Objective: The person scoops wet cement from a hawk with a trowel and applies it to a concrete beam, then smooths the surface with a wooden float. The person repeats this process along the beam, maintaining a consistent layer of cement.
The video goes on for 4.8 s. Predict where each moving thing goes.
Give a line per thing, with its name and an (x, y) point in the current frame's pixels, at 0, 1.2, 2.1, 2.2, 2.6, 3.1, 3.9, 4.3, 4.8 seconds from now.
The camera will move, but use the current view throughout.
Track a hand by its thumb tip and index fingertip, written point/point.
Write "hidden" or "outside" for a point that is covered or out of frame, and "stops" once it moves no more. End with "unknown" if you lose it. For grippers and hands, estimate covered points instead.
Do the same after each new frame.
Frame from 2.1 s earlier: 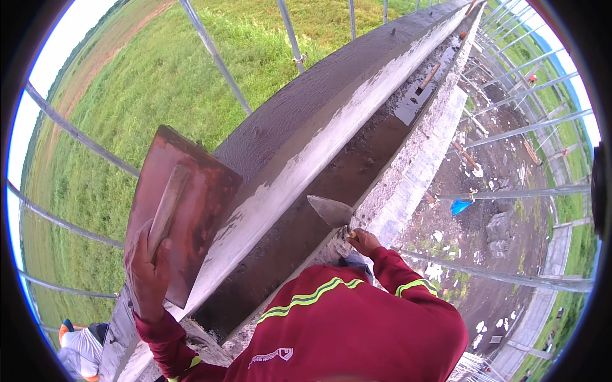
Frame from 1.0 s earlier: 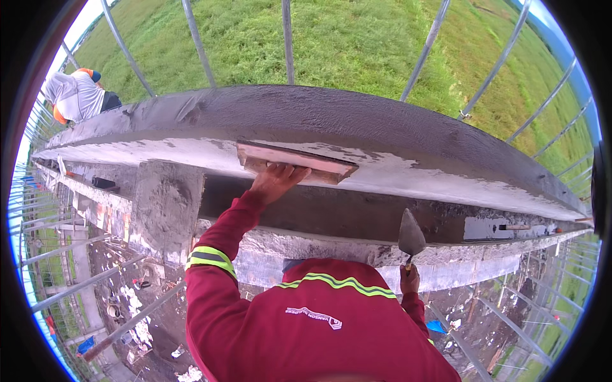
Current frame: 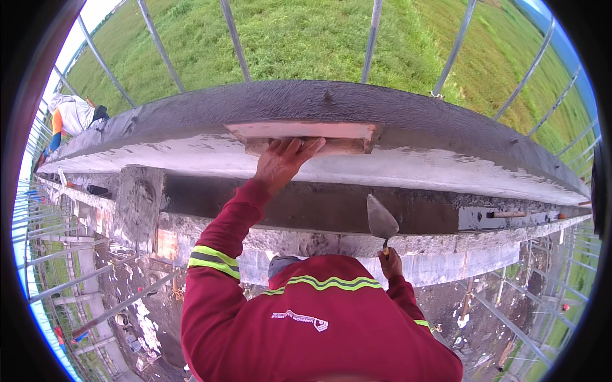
reddish wooden float: (304, 137) (335, 196) (371, 164) (351, 166) (230, 173) (313, 167) (147, 167) (181, 147) (325, 134)
pointed steel trowel: (382, 222) (386, 221) (383, 213) (383, 214) (381, 213) (379, 210) (379, 210) (382, 205) (385, 213)
left hand: (298, 158)/(320, 141) (338, 212)/(329, 196) (379, 157)/(366, 150) (358, 156)/(343, 152) (215, 165)/(208, 162) (321, 160)/(303, 156) (140, 157)/(137, 160) (161, 152)/(169, 150) (330, 140)/(329, 139)
right hand: (378, 252)/(385, 254) (385, 249)/(389, 249) (382, 241)/(386, 240) (382, 242)/(386, 242) (382, 241)/(388, 240) (382, 237)/(386, 236) (383, 238)/(390, 236) (387, 234)/(393, 232) (389, 240)/(397, 240)

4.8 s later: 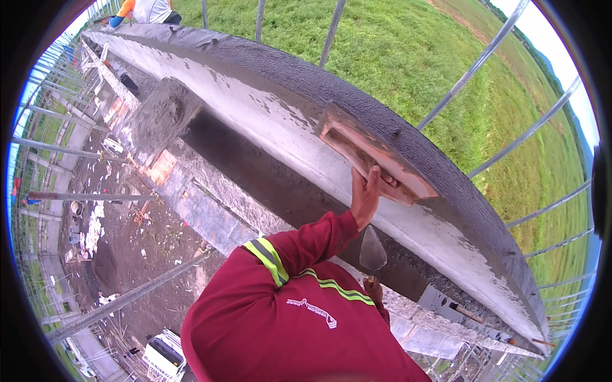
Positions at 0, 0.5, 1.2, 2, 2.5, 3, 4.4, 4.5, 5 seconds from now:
reddish wooden float: (375, 160) (318, 189) (260, 163) (262, 163) (254, 166) (337, 228) (353, 265) (354, 266) (360, 275)
pointed steel trowel: (372, 253) (361, 250) (354, 245) (349, 238) (336, 228) (308, 198) (286, 209) (287, 209) (315, 207)
left hand: (376, 167)/(375, 166) (318, 199)/(314, 190) (260, 179)/(254, 176) (261, 177)/(256, 174) (255, 171)/(251, 173) (314, 222)/(322, 220) (277, 232)/(272, 233) (276, 233)/(271, 234) (293, 226)/(289, 218)
right hand: (363, 279)/(369, 282) (354, 276)/(362, 274) (338, 269)/(351, 267) (338, 265)/(351, 263) (326, 254)/(339, 253) (310, 231)/(320, 217) (354, 263)/(361, 256) (355, 264)/(362, 257) (359, 272)/(366, 271)

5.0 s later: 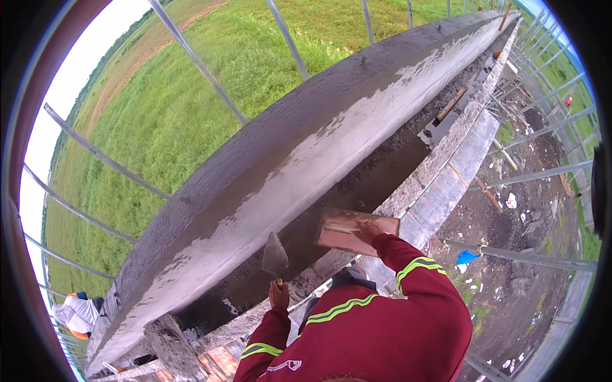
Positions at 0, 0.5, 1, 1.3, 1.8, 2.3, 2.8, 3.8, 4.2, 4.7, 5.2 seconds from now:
reddish wooden float: (357, 232) (353, 233) (354, 230) (354, 231) (353, 230) (358, 227) (354, 226) (248, 292) (239, 305) (247, 304) (247, 305)
pointed steel trowel: (275, 258) (272, 260) (268, 257) (271, 256) (277, 256) (289, 252) (262, 270) (212, 322) (194, 324) (199, 311) (177, 326)
left hand: (286, 284)/(279, 284) (285, 288)/(274, 285) (276, 283)/(268, 281) (278, 283)/(270, 283) (286, 284)/(278, 280) (297, 277)/(290, 278) (279, 291)/(273, 293) (232, 337)/(231, 338) (213, 337)/(213, 340) (214, 326)/(212, 327) (194, 346)/(191, 346)
right hand: (352, 234)/(356, 224) (350, 238)/(354, 230) (346, 232)/(350, 230) (348, 233)/(353, 228) (354, 234)/(358, 226) (363, 227)/(365, 220) (355, 225)/(358, 219) (245, 292)/(249, 280) (237, 305)/(240, 295) (251, 307)/(244, 294) (251, 308)/(244, 294)

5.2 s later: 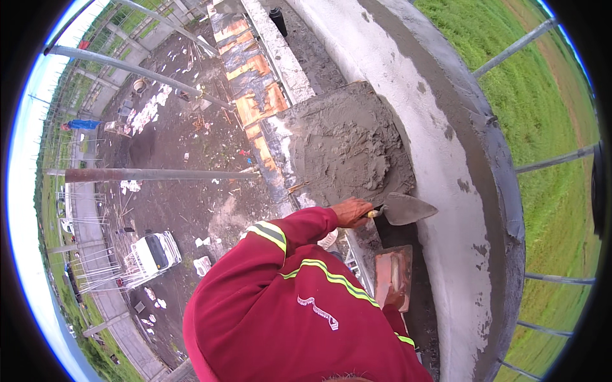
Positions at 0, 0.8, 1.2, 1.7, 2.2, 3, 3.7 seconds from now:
reddish wooden float: (393, 278) (362, 272) (337, 252) (341, 172) (314, 155) (314, 153) (313, 161)
pointed steel trowel: (405, 209) (331, 86) (330, 89) (335, 95) (330, 100) (296, 98) (335, 97)
left hand: (367, 219)/(366, 210) (305, 91)/(307, 84) (307, 93)/(306, 88) (307, 98)/(308, 92) (302, 100)/(305, 95) (295, 103)/(297, 98) (308, 99)/(313, 93)
right hand: (391, 285)/(406, 281) (355, 275)/(365, 287) (336, 251)/(341, 262) (334, 176)/(345, 185) (305, 152)/(311, 171) (308, 151)/(313, 165) (303, 157)/(304, 178)

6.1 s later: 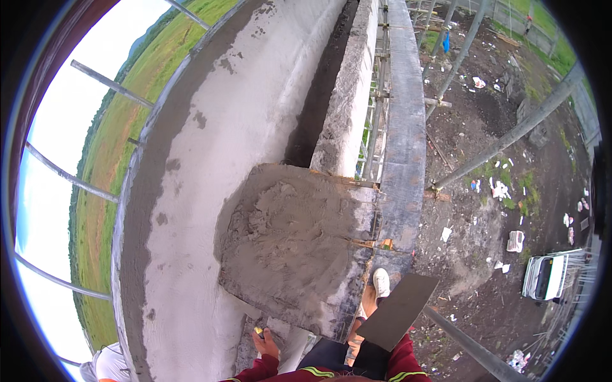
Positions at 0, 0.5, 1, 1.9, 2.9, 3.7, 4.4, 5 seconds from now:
reddish wooden float: hidden hidden (435, 153) (341, 122) (350, 113) (335, 120) (323, 97) (314, 80)
pointed steel trowel: (252, 320) (258, 307) (259, 311) (257, 311) (286, 216) (271, 218) (238, 128) (238, 128)
left hand: (267, 329)/(253, 330) (280, 323)/(272, 323) (276, 326)/(267, 327) (281, 328)/(274, 329) (320, 224)/(316, 235) (300, 218)/(295, 235) (166, 105)/(165, 111) (157, 75)/(154, 76)

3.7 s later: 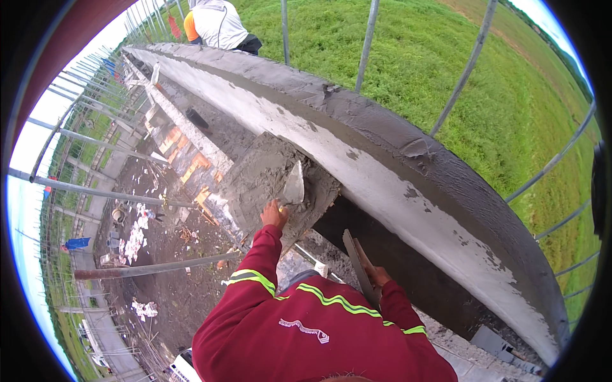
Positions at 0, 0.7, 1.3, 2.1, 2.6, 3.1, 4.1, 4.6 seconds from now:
reddish wooden float: (361, 267) (369, 268) (385, 269) (321, 174) (380, 177) (383, 173) (365, 165) (371, 131)
pointed steel trowel: (292, 187) (317, 194) stops
left hand: (286, 207)/(277, 200) (399, 111)/(396, 109) (400, 111)/(401, 105) (308, 190)/(305, 180) (371, 162)/(381, 136) (373, 158)/(381, 134) (357, 144)/(364, 122) (363, 124)/(357, 109)
right hand: (363, 267)/(366, 277) (376, 269)/(383, 269) (393, 271)/(395, 268) (353, 293)/(349, 281) (394, 286)/(393, 285) (393, 280)/(392, 280) (392, 283)/(391, 285) (395, 284)/(394, 286)

